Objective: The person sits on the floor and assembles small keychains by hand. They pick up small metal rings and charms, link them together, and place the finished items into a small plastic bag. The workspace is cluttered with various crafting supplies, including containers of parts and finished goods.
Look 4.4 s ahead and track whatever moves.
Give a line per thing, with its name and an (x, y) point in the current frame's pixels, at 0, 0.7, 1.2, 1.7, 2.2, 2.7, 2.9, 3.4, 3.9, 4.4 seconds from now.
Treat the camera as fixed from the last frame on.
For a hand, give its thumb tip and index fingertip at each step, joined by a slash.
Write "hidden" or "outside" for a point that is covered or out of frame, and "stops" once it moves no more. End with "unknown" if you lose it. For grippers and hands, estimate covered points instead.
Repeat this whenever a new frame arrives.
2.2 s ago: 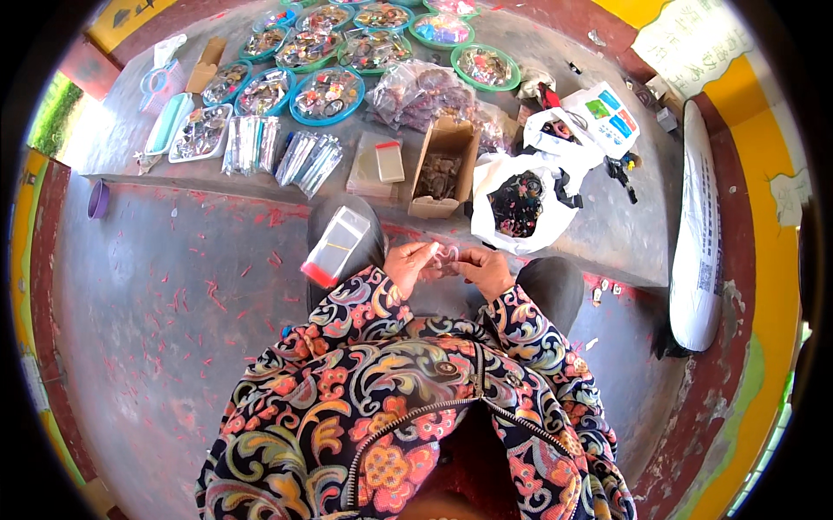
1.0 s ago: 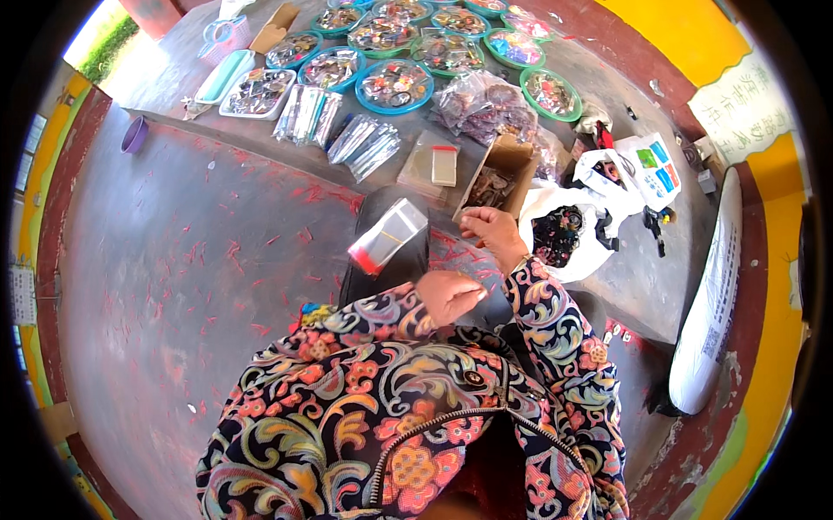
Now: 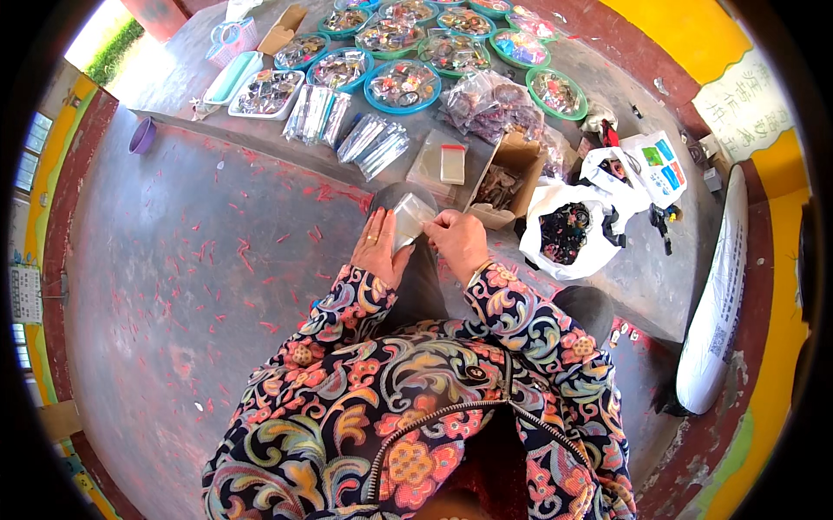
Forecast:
small clear plastic bag with red strip: hidden hidden hidden (410, 221) (415, 220) (421, 219) (432, 219) (489, 213) (502, 247) (500, 237)
left hand: (406, 249)/(387, 212) (406, 248)/(388, 212) (406, 248)/(389, 213) (406, 249)/(389, 214) (407, 248)/(390, 214) (407, 248)/(389, 215) (406, 248)/(388, 213) (402, 252)/(383, 212) (432, 269)/(433, 247) (493, 249)/(498, 256)
right hand: (426, 225)/(433, 231) (425, 218)/(426, 216) (426, 221)/(429, 216) (430, 216)/(432, 218) (438, 209)/(434, 215) (455, 206)/(451, 215) (464, 203)/(458, 211) (514, 220)/(510, 227) (506, 258)/(504, 260) (523, 264)/(514, 261)

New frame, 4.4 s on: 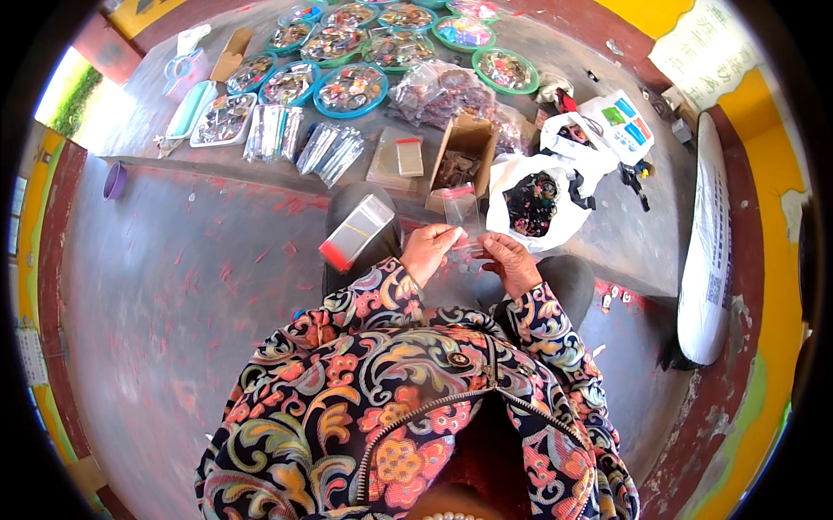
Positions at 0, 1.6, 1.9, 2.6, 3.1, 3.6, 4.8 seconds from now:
small clear plastic bag with red strip: (462, 218) (466, 251) (482, 257) (459, 249) (461, 260) (465, 258) (460, 237)
left hand: (457, 231)/(464, 238) (456, 238)/(468, 244) (458, 242)/(481, 237) (456, 244)/(458, 245) (459, 250)/(457, 251) (464, 252)/(465, 253) (456, 241)/(464, 247)
right hand: (489, 241)/(481, 241) (475, 257)/(467, 262) (482, 257)/(466, 271) (483, 251)/(472, 256) (469, 264)/(464, 267) (478, 257)/(477, 259) (468, 255)/(477, 252)

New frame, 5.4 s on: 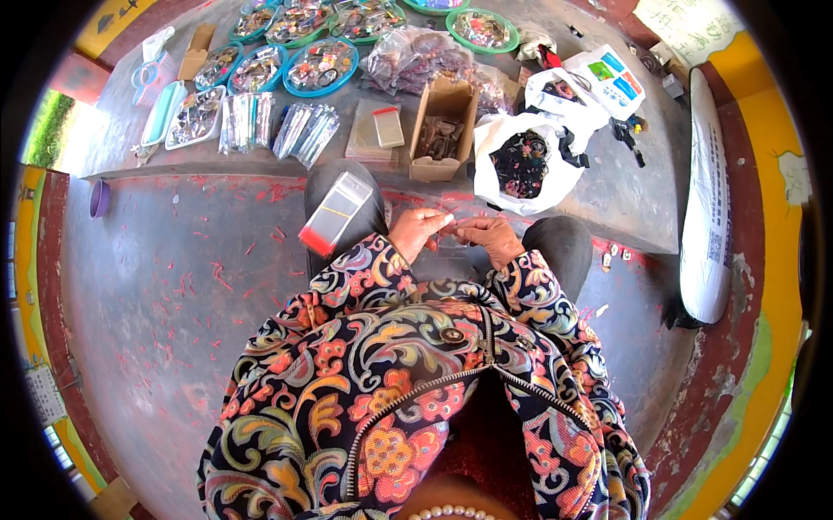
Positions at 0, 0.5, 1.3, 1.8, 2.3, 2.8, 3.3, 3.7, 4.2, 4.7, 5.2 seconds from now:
small clear plastic bag with red strip: (452, 222) (452, 215) (453, 225) (453, 230) (457, 244) (454, 257) (456, 249) (453, 244) (455, 241) (459, 237) (457, 221)
left hand: (447, 218)/(451, 223) (450, 226)/(456, 226) (448, 230)/(446, 227) (452, 239)/(450, 233) (454, 253)/(458, 245) (450, 263)/(457, 254) (451, 259)/(455, 241) (446, 256)/(452, 231) (445, 253)/(452, 229) (448, 242)/(455, 234) (448, 231)/(458, 216)
right hand: (460, 233)/(458, 233) (456, 237)/(460, 237) (461, 228)/(460, 218) (463, 232)/(464, 230) (475, 257)/(468, 246) (468, 265)/(464, 260) (469, 260)/(464, 256) (469, 259)/(468, 255) (467, 257)/(465, 253) (479, 244)/(474, 237) (468, 248)/(469, 238)

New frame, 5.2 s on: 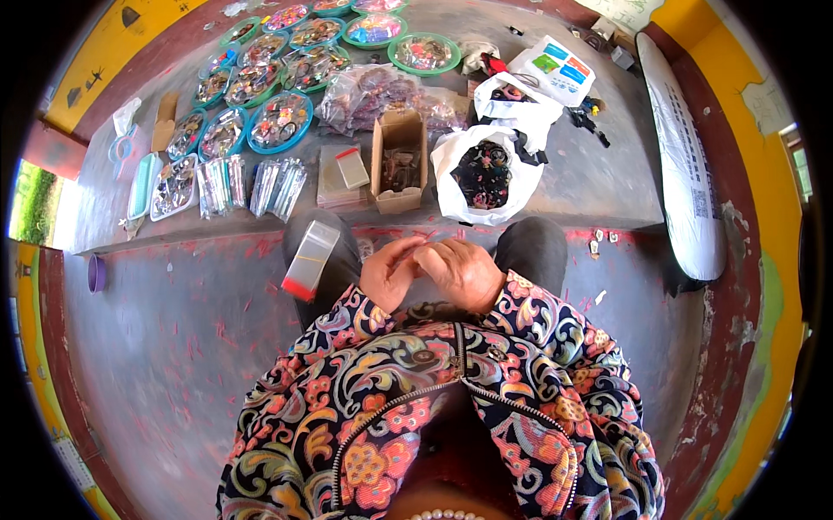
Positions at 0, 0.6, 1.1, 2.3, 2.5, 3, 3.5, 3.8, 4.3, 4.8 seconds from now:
small clear plastic bag with red strip: (419, 247) (402, 255) (411, 263) (413, 265) (411, 264) (411, 262) (419, 259) (415, 262) (410, 266) (413, 260)
dark loop with small charm: hidden hidden hidden hidden (512, 154) (517, 154) (447, 236) (440, 250) (436, 261) (427, 250)
left hand: (414, 258)/(421, 242) (399, 257)/(406, 255) (411, 264)/(418, 263) (418, 264)/(423, 263) (413, 264)/(418, 264) (415, 263)/(420, 261) (420, 264)/(436, 264) (412, 266)/(429, 266) (401, 259)/(420, 258) (413, 258)/(424, 261)
right hand: (433, 271)/(430, 261) (469, 200)/(461, 195) (506, 185)/(507, 184) (513, 160)/(508, 152) (517, 146)/(508, 138) (519, 148)/(514, 138) (466, 218)/(455, 213) (453, 241)/(440, 229) (443, 268)/(428, 251) (434, 255)/(425, 242)

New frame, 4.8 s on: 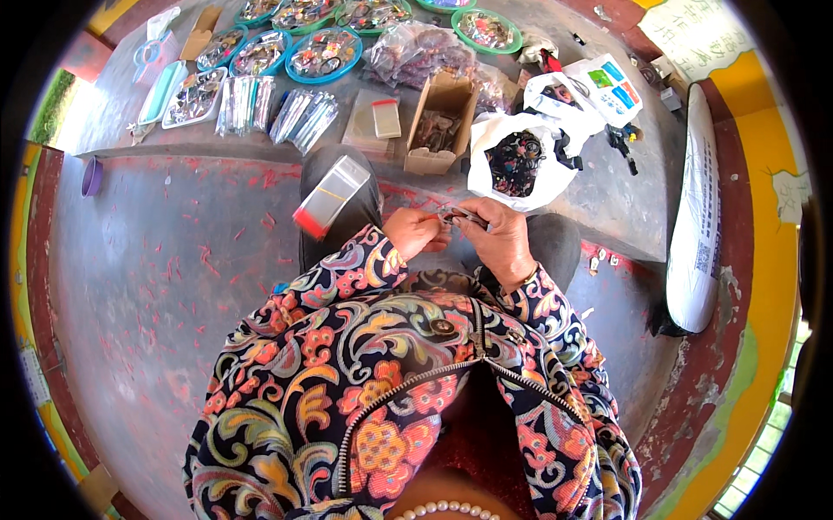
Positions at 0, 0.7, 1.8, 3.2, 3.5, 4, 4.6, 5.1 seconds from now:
dark loop with small charm: (459, 217) (456, 229) (450, 236) (446, 227) (448, 230) (445, 231) (439, 227) (446, 231)
left hand: (437, 222)/(446, 228) (448, 238)/(453, 234) (448, 239)/(457, 227) (445, 231)/(452, 219) (447, 235)/(456, 223) (450, 238)/(456, 224) (438, 220)/(448, 208) (448, 240)/(456, 223)
right hand: (465, 224)/(460, 208) (463, 232)/(458, 224) (458, 245)/(454, 232) (467, 223)/(470, 214) (465, 225)/(465, 215) (465, 230)/(455, 225) (467, 222)/(468, 208) (463, 224)/(461, 215)

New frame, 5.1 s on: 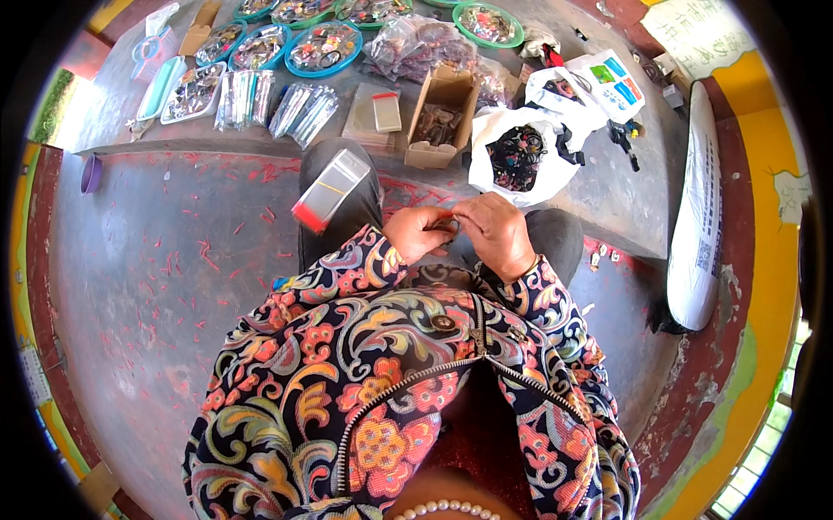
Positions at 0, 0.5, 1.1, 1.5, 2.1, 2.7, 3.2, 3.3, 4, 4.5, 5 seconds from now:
small clear plastic bag with red strip: (446, 224) (445, 221) (441, 226) (440, 225) (440, 207) (454, 197) (460, 196) (461, 196) (447, 208) stops
dark loop with small charm: (448, 226) (446, 228) (441, 235) (440, 237) (440, 216) (454, 204) (458, 201) (459, 202) (449, 214) stops
left hand: (450, 235)/(458, 218) (446, 228)/(458, 210) (447, 234)/(459, 214) (444, 230)/(457, 213) (436, 209)/(445, 193) (436, 196)/(446, 201) (445, 225)/(447, 224) (446, 226)/(449, 221) (430, 192)/(439, 196) stops
right hand: (465, 219)/(463, 209) (468, 215)/(466, 207) (452, 238)/(449, 224) (452, 234)/(455, 221) (464, 208)/(463, 193) (474, 196)/(467, 198) (482, 191)/(473, 192) (483, 191)/(473, 191) (463, 201)/(456, 199) stops

